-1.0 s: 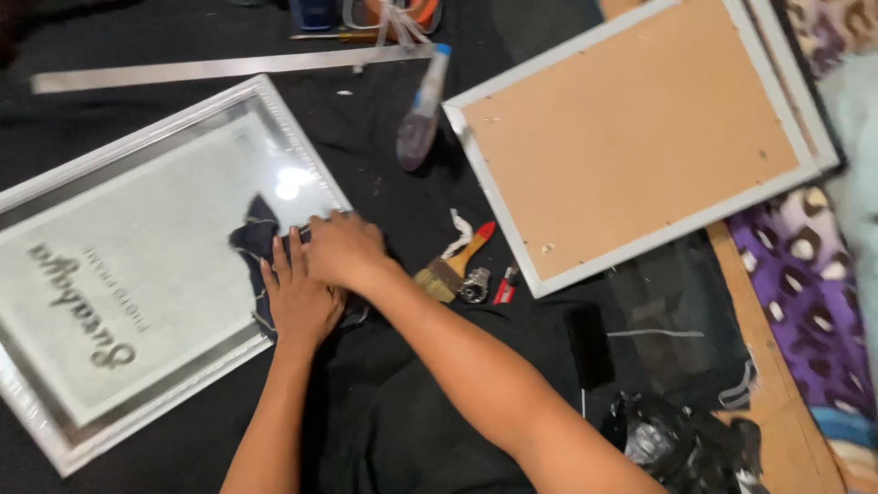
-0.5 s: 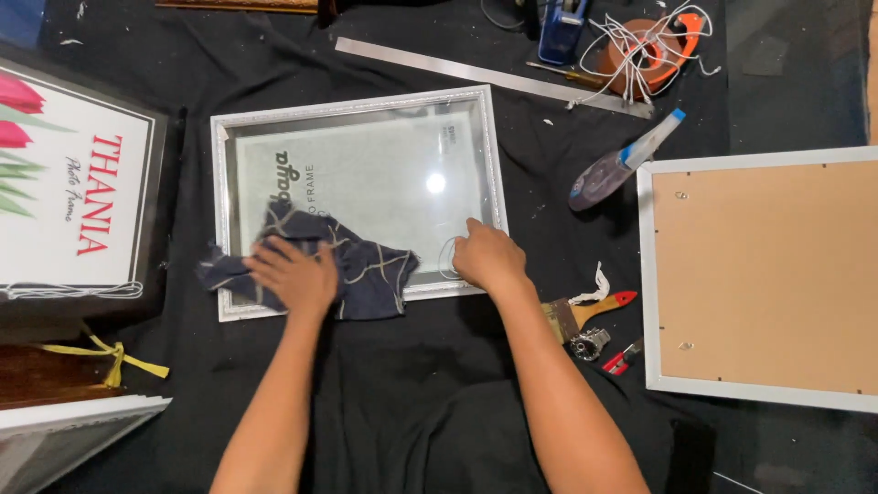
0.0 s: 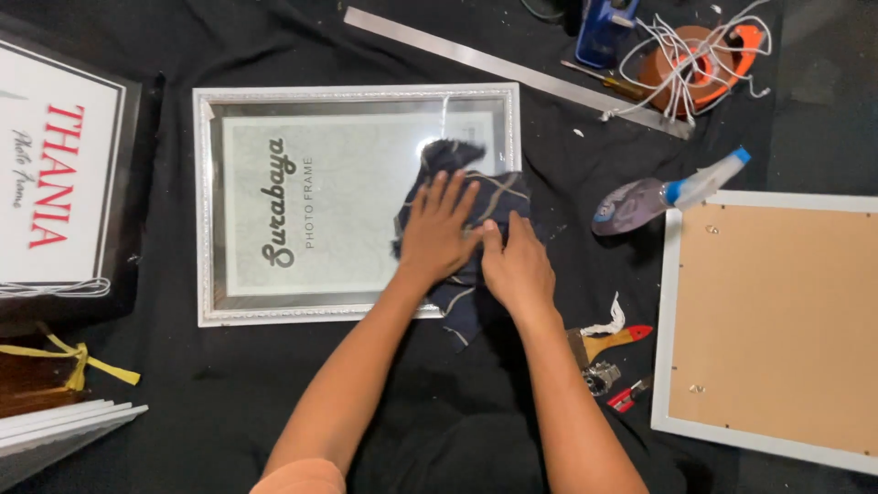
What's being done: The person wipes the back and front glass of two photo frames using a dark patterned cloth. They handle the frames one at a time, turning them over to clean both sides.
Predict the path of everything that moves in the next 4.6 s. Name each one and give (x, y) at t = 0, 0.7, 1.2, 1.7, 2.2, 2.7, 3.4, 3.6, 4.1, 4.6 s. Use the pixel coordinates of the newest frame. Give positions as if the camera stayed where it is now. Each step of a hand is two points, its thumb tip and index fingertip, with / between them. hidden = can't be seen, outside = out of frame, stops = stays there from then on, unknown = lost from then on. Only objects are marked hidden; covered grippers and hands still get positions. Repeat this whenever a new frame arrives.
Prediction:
dark checked cloth: (464, 226) (368, 176) (450, 122) (464, 243) (416, 294) (288, 300) (262, 258) (253, 243) (241, 193) (329, 141)
left hand: (485, 233)/(475, 185) (416, 156)/(382, 122) (496, 91)/(460, 61) (511, 264)/(512, 227) (412, 315)/(392, 268) (256, 314)/(209, 260) (237, 159)/(194, 138) (227, 142)/(164, 115) (219, 102)/(184, 83) (440, 115)/(420, 66)
right hand: (489, 224)/(513, 219) (515, 198)/(487, 200) (571, 201)/(516, 180) (588, 202)/(531, 179) (552, 220)/(511, 216) (517, 226)/(500, 232) (471, 220)/(502, 219) (462, 221)/(497, 215) (469, 218)/(503, 214) (481, 209)/(509, 214)

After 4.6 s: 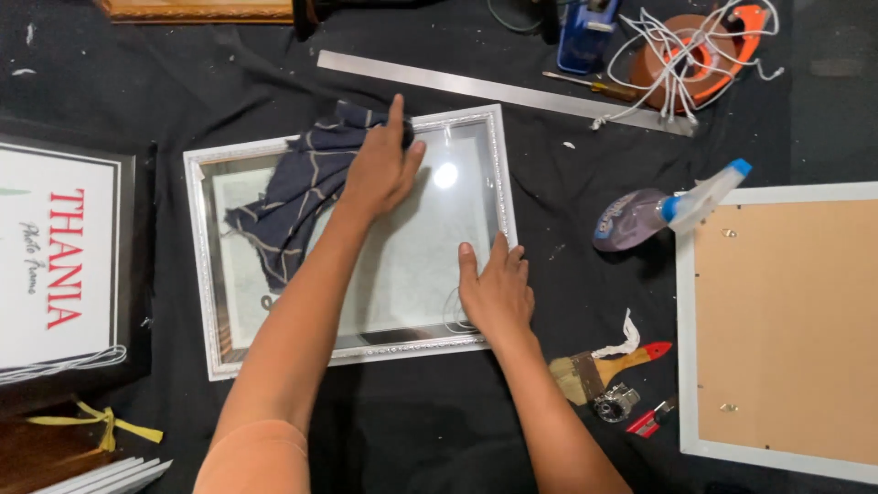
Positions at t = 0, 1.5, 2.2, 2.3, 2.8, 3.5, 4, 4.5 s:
dark checked cloth: (313, 185) (315, 313) (378, 330) (444, 321) (275, 271) (428, 182) (242, 201) (386, 350)
left hand: (421, 143)/(395, 97) (324, 350)/(277, 328) (484, 344)/(450, 295) (550, 361)/(528, 303) (304, 268)/(263, 243) (523, 159)/(501, 120) (247, 201)/(212, 181) (465, 406)/(407, 353)
right hand: (467, 242)/(503, 238) (536, 246)/(557, 213) (526, 235)/(542, 211) (523, 234)/(538, 212) (506, 245)/(519, 224) (519, 233)/(523, 221) (494, 236)/(505, 227) (495, 269)/(529, 263)

